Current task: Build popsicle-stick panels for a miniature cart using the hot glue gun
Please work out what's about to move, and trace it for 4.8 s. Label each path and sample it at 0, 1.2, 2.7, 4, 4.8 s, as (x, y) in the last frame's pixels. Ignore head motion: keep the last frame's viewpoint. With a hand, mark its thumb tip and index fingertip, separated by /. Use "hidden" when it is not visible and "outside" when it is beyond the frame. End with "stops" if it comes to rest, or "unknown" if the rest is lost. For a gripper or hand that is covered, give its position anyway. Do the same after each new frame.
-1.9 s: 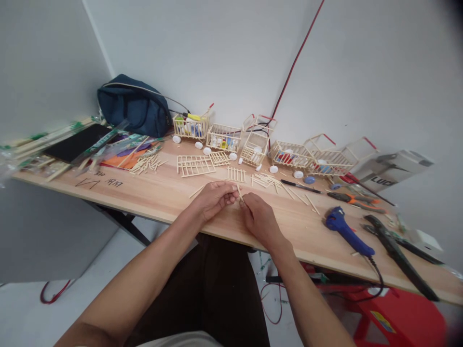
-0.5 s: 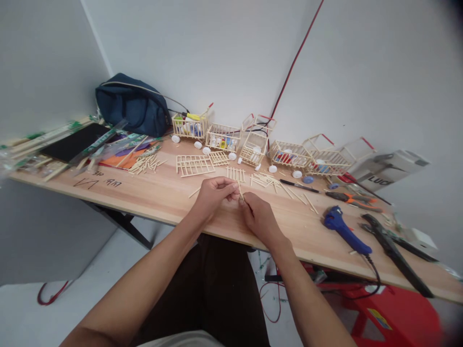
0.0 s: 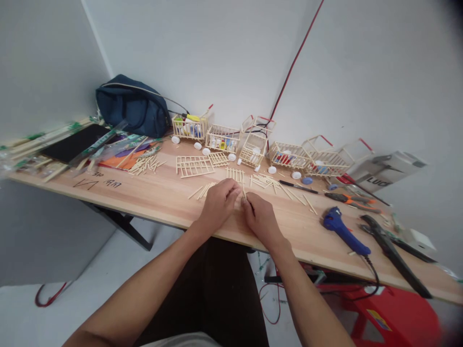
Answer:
short wooden stick: (244, 192) (257, 185) (178, 166) (187, 179) (95, 165)
short wooden stick: hidden (260, 211) (190, 177) (188, 198) (112, 188)
left hand: (238, 190)/(238, 197) (209, 198)/(209, 189) (189, 167)/(186, 172) (197, 182)/(198, 195) (118, 173)/(119, 170)
right hand: (243, 201)/(246, 211) (257, 195)/(257, 212) (313, 186)/(308, 194) (218, 206)/(213, 210) unknown

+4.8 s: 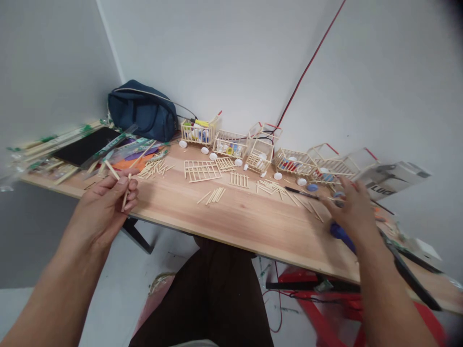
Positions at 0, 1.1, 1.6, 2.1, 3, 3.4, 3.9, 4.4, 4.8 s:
short wooden stick: (112, 171) (236, 197) (235, 200) (233, 203) (238, 210) stops
short wooden stick: (127, 193) (249, 227) (251, 220) (253, 214) stops
thin wooden stick: (204, 198) (204, 198) (204, 198) (204, 198) (207, 195) (207, 188) (246, 198) stops
left hand: (133, 178)/(135, 175) (246, 209)/(241, 201) (236, 212)/(235, 204) (230, 217)/(234, 216) (202, 197)/(203, 197) (200, 190)/(203, 193) (238, 196)/(242, 201) (244, 199)/(245, 203) (245, 198)/(245, 203)

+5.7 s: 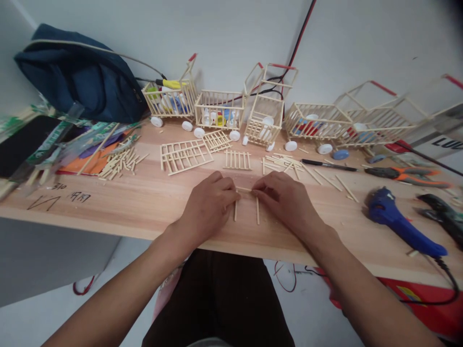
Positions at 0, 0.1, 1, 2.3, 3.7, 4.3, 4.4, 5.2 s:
left hand: (233, 196)/(240, 203) (234, 197)/(240, 203) (234, 197)/(241, 196) (232, 200)/(238, 198) (234, 205)/(237, 205) (232, 202)/(242, 194) (236, 205)/(248, 195) (235, 207)/(244, 197)
right hand: (255, 191)/(256, 193) (255, 191)/(255, 194) (256, 192)/(256, 195) (259, 196)/(257, 192) (255, 193)/(257, 196) (256, 193)/(256, 196) (256, 193)/(256, 196) (280, 179)/(276, 183)

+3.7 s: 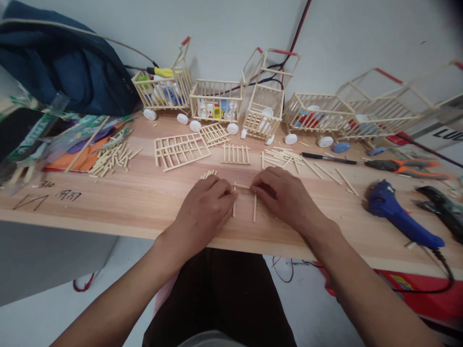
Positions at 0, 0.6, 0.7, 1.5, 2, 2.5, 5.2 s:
left hand: (233, 201)/(236, 201) (230, 198)/(241, 190) (234, 201)/(247, 190) (233, 203)/(243, 192) (233, 204)/(241, 195) (230, 201)/(242, 198) (345, 278)/(346, 271)
right hand: (254, 188)/(256, 192) (255, 188)/(256, 191) (255, 188)/(255, 191) (280, 174)/(276, 178) (288, 170)/(280, 169) (291, 168)/(284, 168) (289, 164)/(281, 173)

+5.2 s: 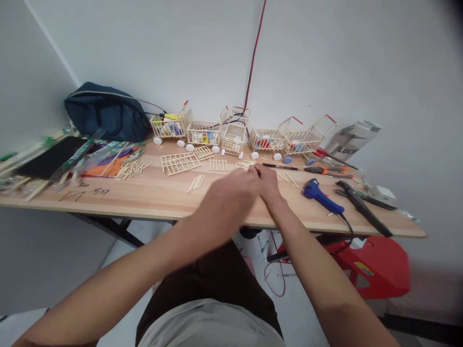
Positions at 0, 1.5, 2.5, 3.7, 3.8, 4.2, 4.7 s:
left hand: (256, 195)/(261, 199) (225, 168)/(229, 159) (221, 179)/(221, 182) (208, 170)/(212, 169) (208, 170)/(211, 170) (208, 171)/(211, 172) (206, 172)/(208, 173)
right hand: (250, 168)/(248, 175) (249, 171)/(248, 180) (249, 170)/(247, 178) (270, 162)/(267, 162) (292, 171)/(294, 165) (314, 202)/(321, 199) (317, 195)/(323, 190)

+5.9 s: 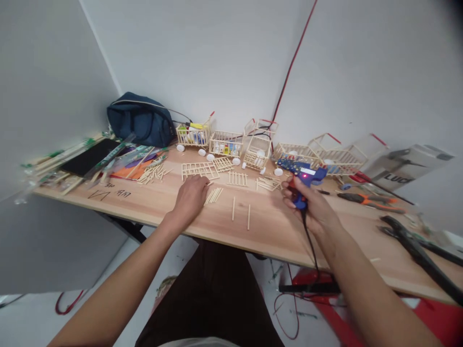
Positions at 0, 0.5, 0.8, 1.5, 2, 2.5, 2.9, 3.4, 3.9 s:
blue hot glue gun: (302, 177) (272, 176) (273, 177) (277, 177) (271, 178) (270, 179) (269, 181) stops
short wooden stick: (234, 208) (234, 208) (234, 204) (233, 185) stops
left hand: (206, 188)/(210, 188) (236, 208)/(228, 208) (229, 206)/(229, 208) (232, 188)/(236, 188) (237, 184)/(240, 186) stops
right hand: (293, 180)/(290, 181) (265, 186)/(264, 191) (267, 186)/(263, 196) (269, 190)/(269, 202) (266, 194)/(268, 207) (266, 194)/(271, 207) stops

